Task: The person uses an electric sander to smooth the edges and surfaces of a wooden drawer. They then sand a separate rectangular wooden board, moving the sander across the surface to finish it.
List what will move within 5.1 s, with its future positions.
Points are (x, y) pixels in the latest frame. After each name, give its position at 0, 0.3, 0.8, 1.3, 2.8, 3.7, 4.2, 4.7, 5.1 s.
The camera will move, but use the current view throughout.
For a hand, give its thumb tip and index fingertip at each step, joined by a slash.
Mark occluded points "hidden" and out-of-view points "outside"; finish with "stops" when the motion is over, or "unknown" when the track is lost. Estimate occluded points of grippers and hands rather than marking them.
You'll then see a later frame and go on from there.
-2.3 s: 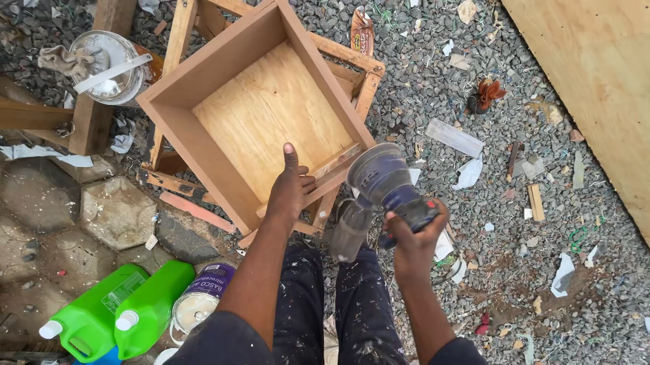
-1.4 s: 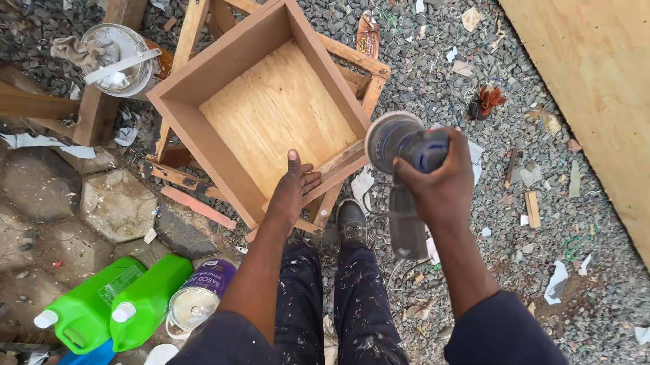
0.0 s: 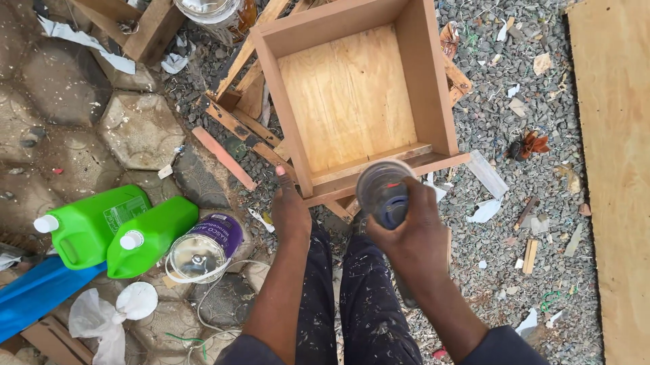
blue electric orbital sander: (388, 197) (333, 205) (345, 200) (331, 206) (307, 233) (339, 207) (451, 171) (366, 192) (293, 209)
left hand: (277, 171)/(296, 187) (261, 176)/(288, 190) (255, 177)/(282, 189) (233, 176)/(241, 183) (238, 174)/(274, 183) (252, 183)/(290, 189) (266, 182)/(295, 189) (245, 193)/(282, 196) (217, 199)/(259, 198)
right hand: (369, 222)/(402, 180) (319, 240)/(339, 194) (335, 231)/(357, 185) (323, 236)/(343, 187) (292, 278)/(312, 250) (330, 233)/(359, 193) (458, 172)/(493, 149) (347, 185)/(380, 140) (276, 234)/(298, 184)

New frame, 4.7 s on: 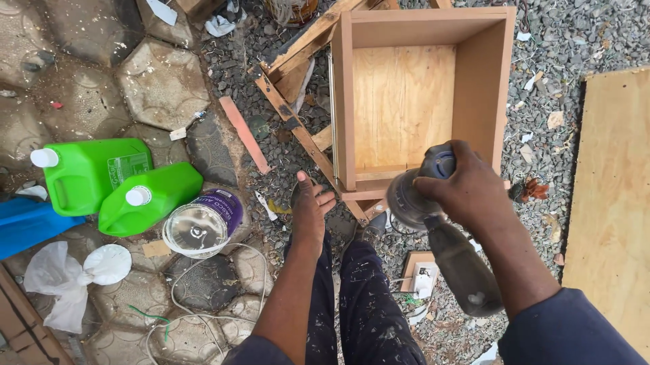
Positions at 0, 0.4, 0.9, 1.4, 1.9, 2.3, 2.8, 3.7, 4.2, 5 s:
blue electric orbital sander: (425, 198) (356, 198) (403, 227) (456, 221) (340, 229) (453, 218) (495, 203) (492, 185) (519, 193) (473, 227)
wooden drawer: (416, 103) (416, 103) (416, 103) (425, 106) (430, 101) (446, 100) (467, 98) (462, 96) (459, 92) (419, 126)
left hand: (300, 173)/(321, 185) (269, 172)/(298, 182) (344, 168)/(341, 158) (424, 130)/(393, 176) (440, 138)/(394, 176) (479, 143)/(418, 174) (542, 151)/(505, 171) (509, 141)/(490, 170) (497, 135)/(485, 169) (449, 194)/(434, 218)
right hand: (412, 186)/(446, 151) (336, 219)/(363, 175) (385, 263)/(426, 244) (458, 251)/(480, 247) (351, 256)/(348, 250) (470, 247)/(467, 240) (516, 227)/(507, 230) (519, 182)/(506, 182) (550, 189)/(531, 178) (496, 222)/(483, 210)

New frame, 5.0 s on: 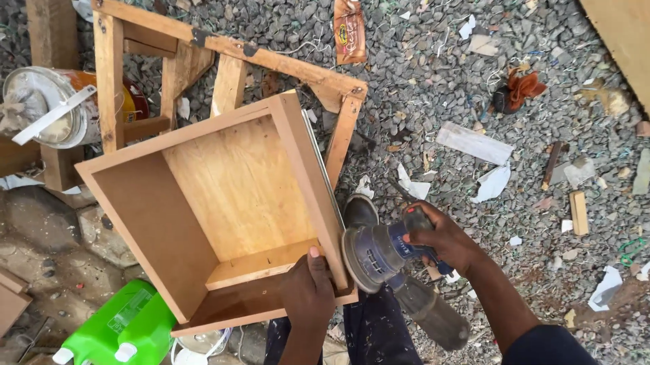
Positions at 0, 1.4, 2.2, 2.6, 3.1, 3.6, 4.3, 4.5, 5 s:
blue electric orbital sander: (386, 255) (393, 259) (379, 244) (384, 263) (394, 278) (392, 252) (391, 252) (389, 258) (396, 267)
left hand: (311, 255)/(324, 279) (324, 255)/(334, 275) (330, 249)/(331, 283) stops
right hand: (407, 238)/(402, 215) (413, 233)/(404, 218) (399, 231)/(397, 221) (404, 251)/(401, 237) (418, 261)/(407, 235) (407, 228)/(400, 213) (411, 228)/(400, 210) (414, 229)/(400, 211) (414, 244)/(398, 220)

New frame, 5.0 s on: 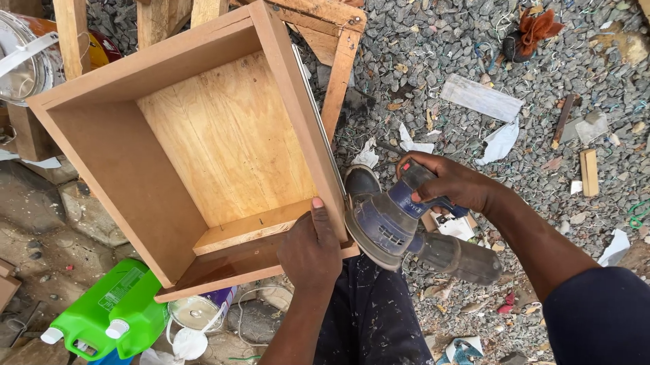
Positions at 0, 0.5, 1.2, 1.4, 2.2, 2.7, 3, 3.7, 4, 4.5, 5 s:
blue electric orbital sander: (396, 223) (405, 247) (402, 246) (386, 228) (380, 222) (380, 217) (379, 221) (378, 207) (392, 246) (378, 210) (391, 241)
right hand: (415, 195)/(397, 173) (424, 224)/(403, 187) (435, 232)/(413, 199) (422, 216)/(405, 188) (409, 205)/(402, 187) (412, 202)/(403, 182) (411, 207)/(404, 186) (403, 191)/(397, 175) (424, 234)/(410, 202) (403, 194)/(397, 178) (417, 228)/(409, 206)

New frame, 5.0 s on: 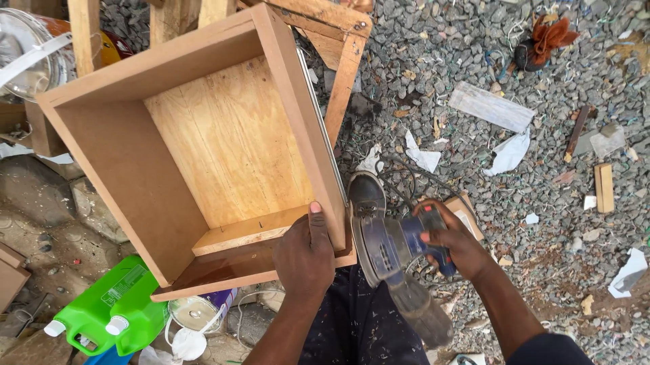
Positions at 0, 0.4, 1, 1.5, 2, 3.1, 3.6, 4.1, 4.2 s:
blue electric orbital sander: (392, 248) (379, 216) (345, 106) (388, 215) (410, 246) (395, 213) (395, 213) (399, 225) (395, 215)
wooden drawer: (205, 152) (180, 172) (172, 175) (167, 180) (166, 182) (160, 168) (161, 160) stops
left hand: (311, 205)/(326, 238) (307, 215)/(316, 188) (313, 216)/(316, 190) (309, 223)/(312, 189) (308, 226)/(313, 191) (304, 219)/(313, 191) (315, 219)/(319, 190) stops
right hand: (419, 236)/(412, 213) (414, 201)/(407, 181) (385, 81)/(385, 59) (420, 193)/(408, 173) (440, 225)/(421, 198) (411, 183)/(396, 165) (408, 182)/(394, 168) (418, 199)/(397, 178) (412, 187)/(397, 171)

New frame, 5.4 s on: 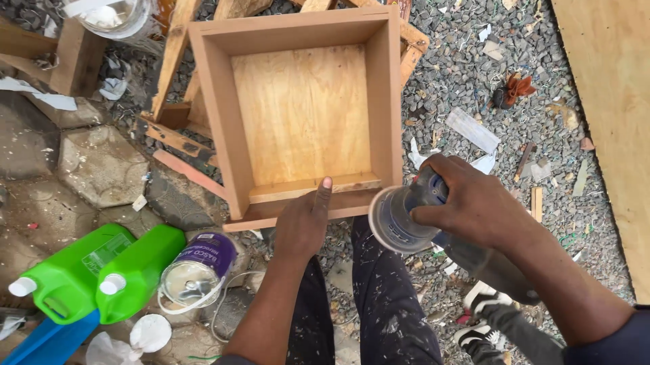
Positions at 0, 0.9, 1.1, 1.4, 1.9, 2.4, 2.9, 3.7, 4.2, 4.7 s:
blue electric orbital sander: (411, 216) (353, 228) (321, 227) (277, 220) (347, 221) (226, 243) (314, 241) (262, 252) (207, 267) (162, 266)
wooden drawer: (302, 118) (273, 133) (276, 130) (284, 126) (292, 129) (283, 133) (293, 131) (300, 129) stops
left hand: (325, 182)/(325, 193) (233, 205)/(242, 228) (224, 196)/(239, 227) (197, 191)/(237, 211) (235, 216)/(234, 208) (147, 226)/(196, 223) (229, 221)/(219, 217) (183, 230)/(215, 222) (215, 294)/(202, 255) (160, 274)/(145, 267)
right hand: (405, 216)/(419, 177) (326, 221)/(376, 197) (302, 241)/(335, 203) (248, 238)/(289, 206) (329, 211)/(370, 186) (201, 270)/(243, 220) (298, 265)/(339, 232) (235, 278)/(280, 233) (225, 284)/(238, 250) (185, 282)/(194, 265)

